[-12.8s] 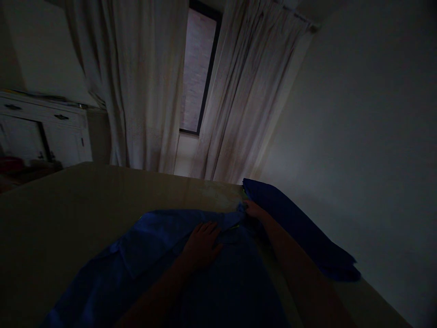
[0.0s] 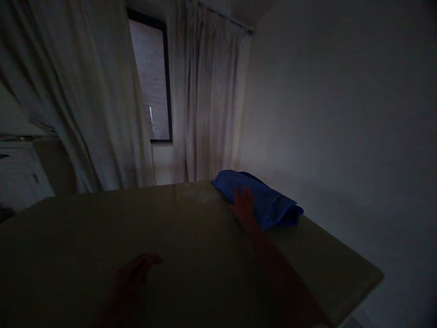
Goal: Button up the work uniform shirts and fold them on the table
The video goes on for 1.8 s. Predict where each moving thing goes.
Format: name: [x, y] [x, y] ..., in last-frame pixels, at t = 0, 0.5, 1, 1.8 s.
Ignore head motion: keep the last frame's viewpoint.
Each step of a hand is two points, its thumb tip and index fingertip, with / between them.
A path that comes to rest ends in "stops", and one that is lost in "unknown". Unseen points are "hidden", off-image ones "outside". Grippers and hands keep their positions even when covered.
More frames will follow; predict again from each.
light blue work shirt: [258, 197] [248, 196] [212, 203] [126, 218]
royal blue work shirt: [292, 216] [292, 216] [292, 216] [261, 198]
left hand: [158, 254]/[160, 257] [143, 251]/[149, 257] [138, 246]/[145, 253] [128, 247]/[123, 232]
right hand: [229, 204]/[234, 193] [241, 188]/[242, 193] unknown

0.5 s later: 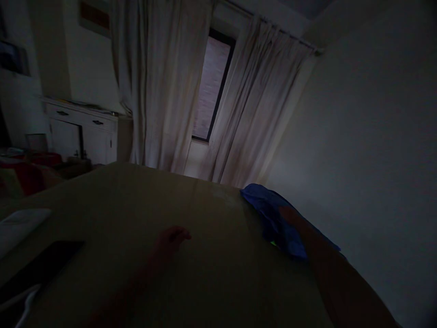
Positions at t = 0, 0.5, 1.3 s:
light blue work shirt: [280, 219] [245, 212] [177, 198]
royal blue work shirt: [273, 233] [273, 233] [291, 223]
left hand: [187, 231]/[187, 237] [185, 225]/[186, 233] [175, 222]/[171, 208]

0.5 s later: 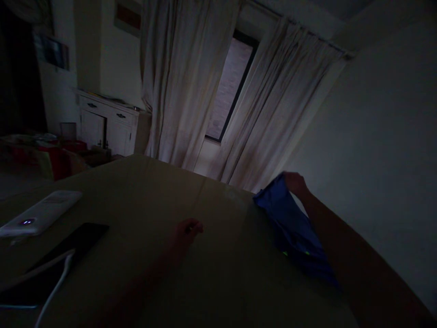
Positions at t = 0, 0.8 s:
light blue work shirt: [259, 218] [193, 196]
royal blue work shirt: [306, 259] [315, 238]
left hand: [201, 224]/[201, 232] [190, 220]/[187, 205]

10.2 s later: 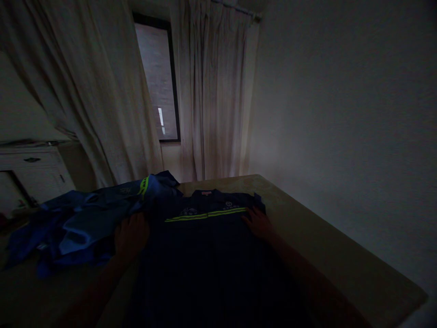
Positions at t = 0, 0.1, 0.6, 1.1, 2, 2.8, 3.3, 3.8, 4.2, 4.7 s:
navy shirt with neon stripes: [208, 255] [209, 256] [218, 259] [210, 255] [210, 256] [210, 259] [209, 252] stops
left hand: [145, 222]/[143, 220] [152, 225]/[159, 214] [165, 240]/[172, 226] [202, 241]/[206, 229] [207, 229]/[209, 230] [207, 235]/[212, 225] [209, 225]/[208, 226] [215, 233]/[215, 239] [214, 239]/[217, 244] [213, 237]/[217, 239]
right hand: [243, 217]/[247, 209] [246, 215]/[253, 208] [265, 222]/[265, 214] [215, 235]/[214, 236] [214, 235]/[214, 237] [213, 231]/[218, 229] [214, 221]/[217, 219] [220, 253]/[218, 249] [218, 250]/[218, 250] [218, 249]/[220, 247]

